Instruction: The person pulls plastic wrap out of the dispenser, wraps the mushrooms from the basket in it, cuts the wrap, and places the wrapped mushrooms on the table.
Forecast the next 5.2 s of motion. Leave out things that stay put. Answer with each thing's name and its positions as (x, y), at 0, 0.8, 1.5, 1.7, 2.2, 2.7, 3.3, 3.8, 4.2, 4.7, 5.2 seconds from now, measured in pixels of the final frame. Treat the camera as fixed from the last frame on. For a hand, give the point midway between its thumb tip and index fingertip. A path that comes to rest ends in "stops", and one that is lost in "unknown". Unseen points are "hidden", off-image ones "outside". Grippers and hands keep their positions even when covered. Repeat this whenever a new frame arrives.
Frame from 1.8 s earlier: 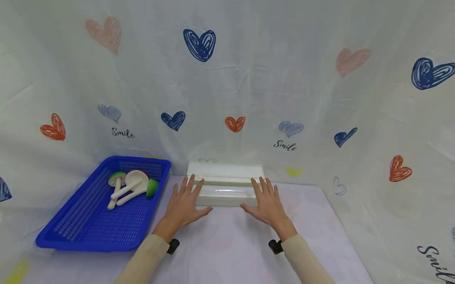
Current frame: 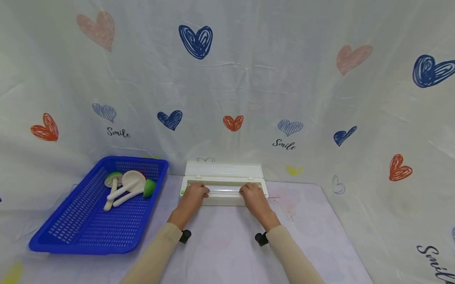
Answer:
clear plastic wrap: (225, 191) (225, 191) (225, 190) (225, 190) (225, 191) (225, 190) (225, 191) (226, 192) (226, 193) (227, 195) (228, 200)
left hand: (206, 196) (206, 190) (204, 191) (205, 191) (202, 194) (203, 194) (203, 195) (202, 198) (203, 201) (203, 204) (204, 210)
right hand: (239, 194) (239, 192) (239, 192) (240, 192) (241, 192) (241, 193) (243, 195) (243, 197) (245, 200) (246, 203) (247, 209)

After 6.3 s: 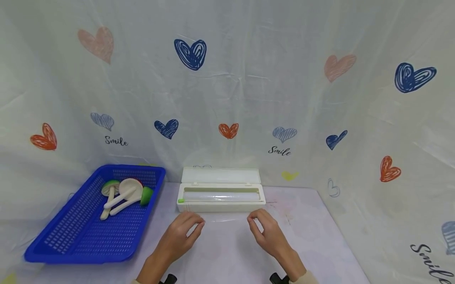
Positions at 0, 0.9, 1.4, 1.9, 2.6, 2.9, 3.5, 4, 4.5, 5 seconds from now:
clear plastic wrap: (225, 213) (226, 213) (228, 211) (227, 215) (223, 233) (221, 238) stops
left hand: (201, 225) (203, 224) (203, 223) (203, 230) (198, 264) (197, 270) (189, 268) (184, 270) (175, 268) (166, 232)
right hand: (247, 223) (250, 221) (252, 220) (253, 225) (244, 256) (244, 256) (252, 261) (254, 242) (253, 248) (253, 242)

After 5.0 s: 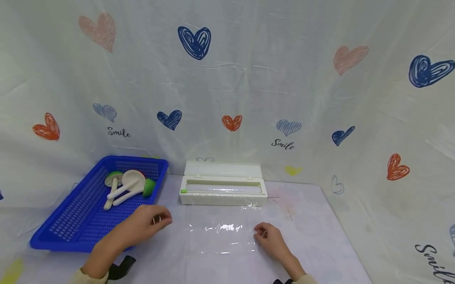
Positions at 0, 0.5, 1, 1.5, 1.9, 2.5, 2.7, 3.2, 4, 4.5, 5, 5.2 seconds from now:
red-capped toy mushroom: (129, 183) (129, 183) (132, 184) (130, 183) (122, 178) (149, 202) (163, 207) (190, 208) (232, 221) (239, 225) stops
clear plastic wrap: (222, 230) (222, 231) (221, 230) (222, 230) (222, 230) (222, 230) (222, 231) (222, 230) (225, 234) (228, 238) stops
left hand: (168, 225) (133, 173) (122, 181) (118, 187) (113, 186) (141, 208) (156, 213) (184, 214) (225, 226) (233, 230) stops
right hand: (254, 236) (252, 239) (252, 238) (252, 239) (253, 238) (252, 238) (252, 238) (252, 238) (252, 238) (252, 238) (260, 244) (260, 253)

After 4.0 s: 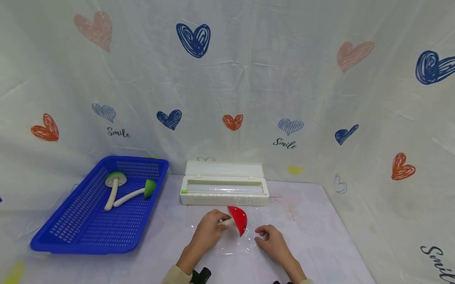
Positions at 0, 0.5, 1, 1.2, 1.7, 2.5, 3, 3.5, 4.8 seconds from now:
red-capped toy mushroom: (233, 222) (240, 226) stops
right hand: (254, 239) (254, 239) (262, 245) (262, 254) (262, 255) (265, 246) (262, 232) (262, 234) (246, 222)

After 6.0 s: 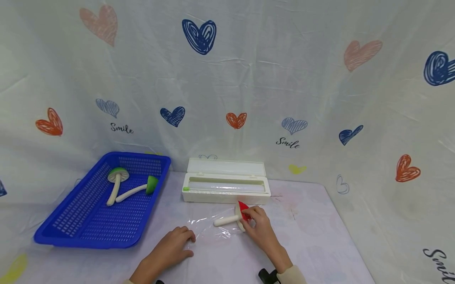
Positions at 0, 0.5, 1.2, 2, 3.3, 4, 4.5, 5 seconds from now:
red-capped toy mushroom: (236, 219) (236, 218) (236, 216) (235, 215) (237, 204) (238, 203) (238, 203) (240, 200)
clear plastic wrap: (219, 223) (220, 221) (223, 214) (227, 212) (230, 204) (230, 203) (230, 203) (230, 199)
left hand: (190, 253) (194, 240) (202, 204) (218, 221) (218, 211) (218, 212) (216, 213) (217, 209)
right hand: (238, 220) (238, 219) (238, 219) (238, 214) (241, 209) (241, 206) (241, 205) (243, 202)

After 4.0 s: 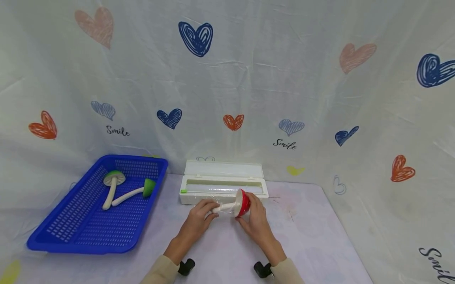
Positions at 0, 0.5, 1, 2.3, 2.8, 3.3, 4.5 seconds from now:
red-capped toy mushroom: (236, 205) (236, 205) (238, 202) (240, 200) (242, 201) (240, 215) (249, 199)
clear plastic wrap: (228, 205) (228, 205) (228, 201) (229, 199) (230, 199) (230, 212) (236, 198)
left hand: (216, 214) (214, 215) (215, 212) (216, 209) (217, 210) (217, 223) (224, 210)
right hand: (239, 208) (239, 207) (241, 204) (245, 204) (249, 202) (243, 217) (255, 199)

